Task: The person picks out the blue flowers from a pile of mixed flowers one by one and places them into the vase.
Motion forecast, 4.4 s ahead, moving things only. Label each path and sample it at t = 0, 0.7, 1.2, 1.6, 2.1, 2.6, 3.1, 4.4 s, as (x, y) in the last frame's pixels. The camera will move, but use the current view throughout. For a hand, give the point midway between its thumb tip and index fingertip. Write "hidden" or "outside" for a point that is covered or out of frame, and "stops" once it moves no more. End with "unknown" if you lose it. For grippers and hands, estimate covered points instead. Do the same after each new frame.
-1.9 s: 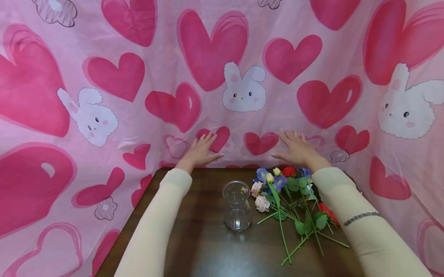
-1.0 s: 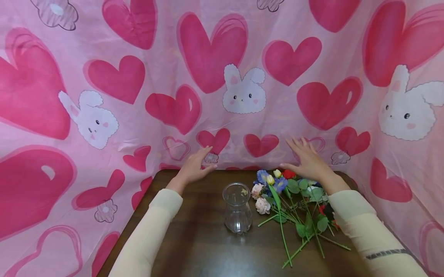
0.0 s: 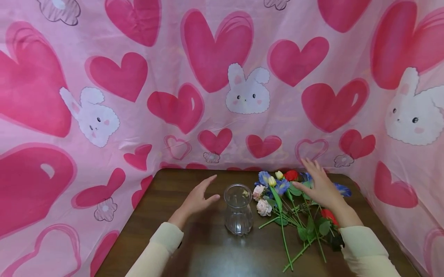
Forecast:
yellow tulip: (281, 213) (281, 213) (281, 213) (281, 213) (281, 213) (281, 213) (281, 213) (263, 211)
left hand: (217, 188) (227, 201) (233, 203) (236, 206) stops
right hand: (299, 172) (296, 189) (291, 202) (290, 214) (286, 223) (285, 229) (285, 231) (266, 226)

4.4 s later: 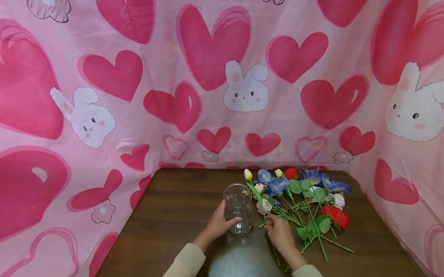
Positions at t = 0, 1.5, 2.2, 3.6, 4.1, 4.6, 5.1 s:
yellow tulip: (263, 210) (256, 220) stops
small red rose: (305, 200) (305, 200) (305, 200) (304, 197) (305, 198) (307, 194) (299, 186)
right hand: (266, 225) (261, 234) (281, 220) (319, 240) (322, 240) (323, 233) (315, 226)

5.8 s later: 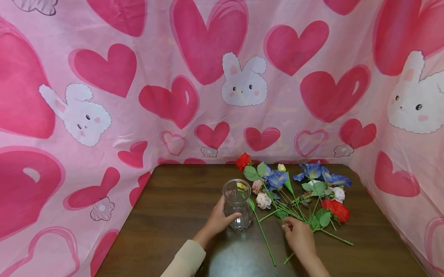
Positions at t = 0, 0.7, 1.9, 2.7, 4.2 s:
small red rose: (269, 192) (258, 206) (254, 211) stops
right hand: (284, 227) (272, 238) (277, 235) (339, 223) (335, 226)

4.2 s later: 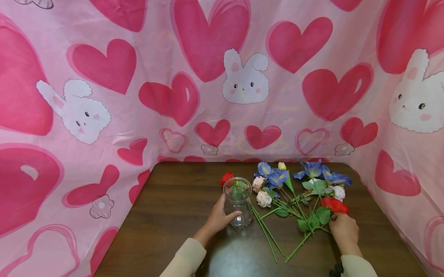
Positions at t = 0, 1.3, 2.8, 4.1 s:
right hand: (335, 225) (326, 220) (307, 244) (315, 246)

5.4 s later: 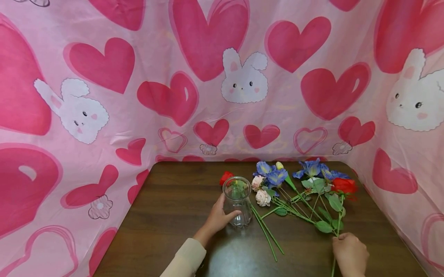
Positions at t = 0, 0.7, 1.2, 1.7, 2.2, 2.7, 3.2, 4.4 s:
large red rose: (341, 214) (359, 218) (361, 221) (361, 221) (362, 215) stops
right hand: (340, 242) (360, 250) (364, 250) (363, 246) (364, 236) (344, 212) (334, 214) (334, 216)

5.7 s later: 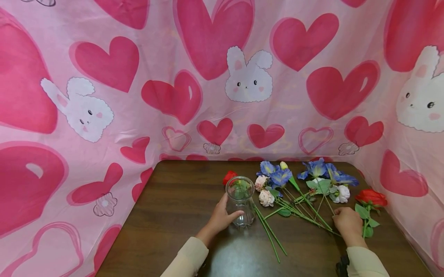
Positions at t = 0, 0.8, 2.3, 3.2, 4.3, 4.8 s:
blue iris: (343, 178) (343, 178) (343, 178) (338, 173) (338, 169) (344, 162)
right hand: (337, 219) (338, 215) (337, 218) (323, 210) (324, 211) (330, 206)

